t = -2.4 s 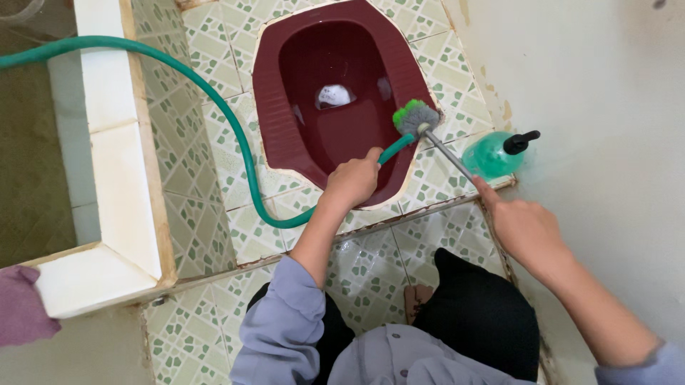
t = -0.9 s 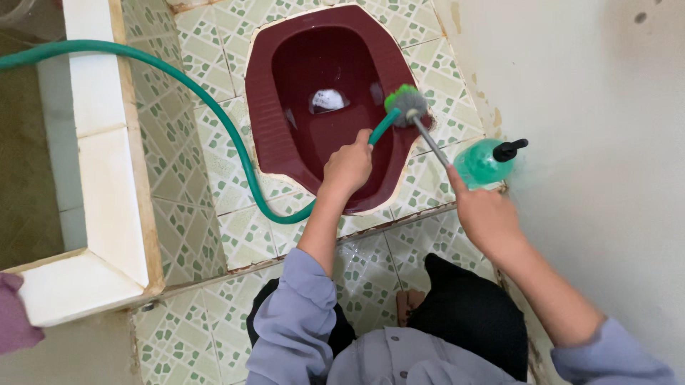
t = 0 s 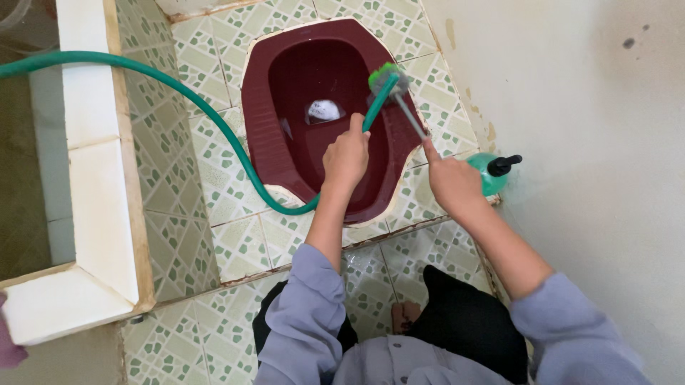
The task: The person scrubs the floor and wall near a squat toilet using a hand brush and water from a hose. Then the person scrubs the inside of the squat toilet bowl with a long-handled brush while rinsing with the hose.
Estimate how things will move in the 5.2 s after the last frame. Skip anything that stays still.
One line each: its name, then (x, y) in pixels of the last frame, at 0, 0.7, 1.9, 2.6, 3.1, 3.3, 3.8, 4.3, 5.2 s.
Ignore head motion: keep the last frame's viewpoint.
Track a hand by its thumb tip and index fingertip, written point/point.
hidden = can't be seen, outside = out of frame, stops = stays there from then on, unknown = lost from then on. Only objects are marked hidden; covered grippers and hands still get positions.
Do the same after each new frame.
green water hose: (211, 112) (209, 109) (220, 120) (207, 123) (191, 114) (188, 112) (190, 109) stops
long-handled toilet brush with grey and green bristles: (400, 102) (390, 63) (420, 118) (417, 187) (360, 188) (362, 194) (354, 188) (353, 187) (356, 154)
left hand: (367, 133)/(360, 128) (360, 119)/(352, 113) (366, 150)/(361, 143) (335, 175)/(330, 168) (303, 180)/(300, 173) (299, 179)/(295, 174) (291, 173)/(288, 166) (290, 173)/(286, 165) (306, 179)/(302, 173)
right hand: (444, 172)/(430, 138) (425, 128)/(412, 97) (464, 198)/(447, 159) (484, 262)/(463, 224) (422, 229)/(395, 203) (436, 225)/(409, 205) (419, 214)/(394, 195) (415, 215)/(389, 195) (393, 184)/(385, 165)

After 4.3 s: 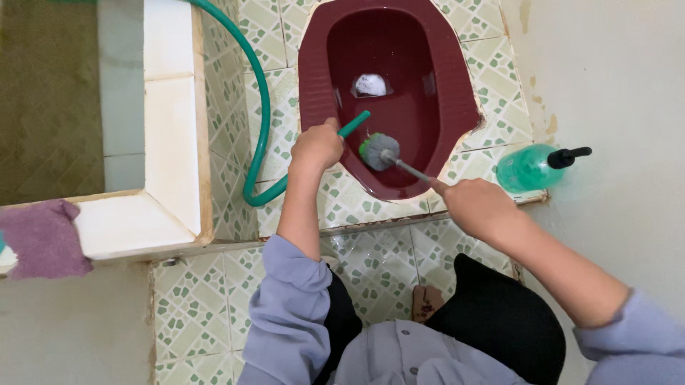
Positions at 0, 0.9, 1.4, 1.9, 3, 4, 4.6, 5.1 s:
green water hose: (257, 68) (253, 65) (254, 70) (256, 76) (260, 74) (260, 81) (260, 82) (255, 79)
long-handled toilet brush with grey and green bristles: (397, 161) (403, 129) (413, 147) (406, 173) (396, 143) (376, 139) (384, 148) (380, 134)
left hand: (336, 139)/(332, 132) (351, 147)/(346, 142) (357, 150)/(351, 144) (352, 147)/(346, 143) (358, 149)/(353, 143) (326, 144)/(323, 135) (291, 154)/(292, 151) (286, 149)/(283, 154)
right hand: (458, 198)/(433, 174) (438, 164)/(431, 145) (459, 181)/(452, 165) (471, 212)/(445, 184) (443, 184)/(424, 156) (433, 192)/(410, 160) (451, 188)/(425, 162) (430, 172)/(411, 144)

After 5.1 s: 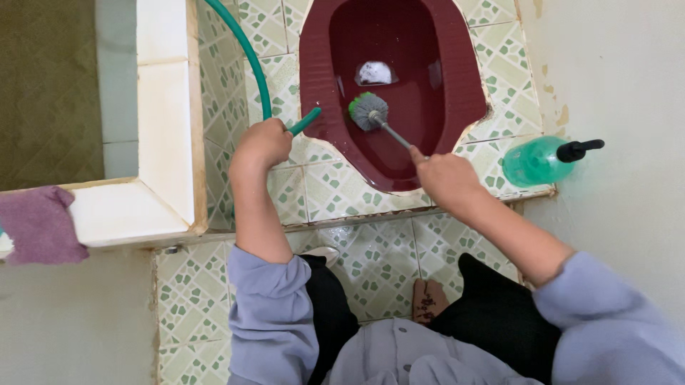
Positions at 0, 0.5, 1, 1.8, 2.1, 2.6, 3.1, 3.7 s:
green water hose: (255, 64) (253, 62) (254, 64) (246, 34) (246, 36) (251, 43) (256, 49) (255, 47)
long-handled toilet brush with grey and green bristles: (382, 123) (354, 96) (350, 91) (322, 70) (327, 33) (344, 50) (381, 138) (374, 110)
left hand: (286, 137)/(283, 142) (284, 131)/(281, 137) (292, 123)/(289, 130) (295, 90)/(293, 87) (296, 85)/(294, 87) (308, 83)/(306, 82) (323, 87)/(323, 83) (345, 95)/(346, 93)
right hand: (432, 163)/(414, 133) (422, 168)/(395, 125) (413, 155)/(393, 121) (384, 137)/(364, 103) (377, 98)/(364, 67) (397, 119)/(380, 84) (452, 198)/(431, 164) (428, 165)/(409, 132)

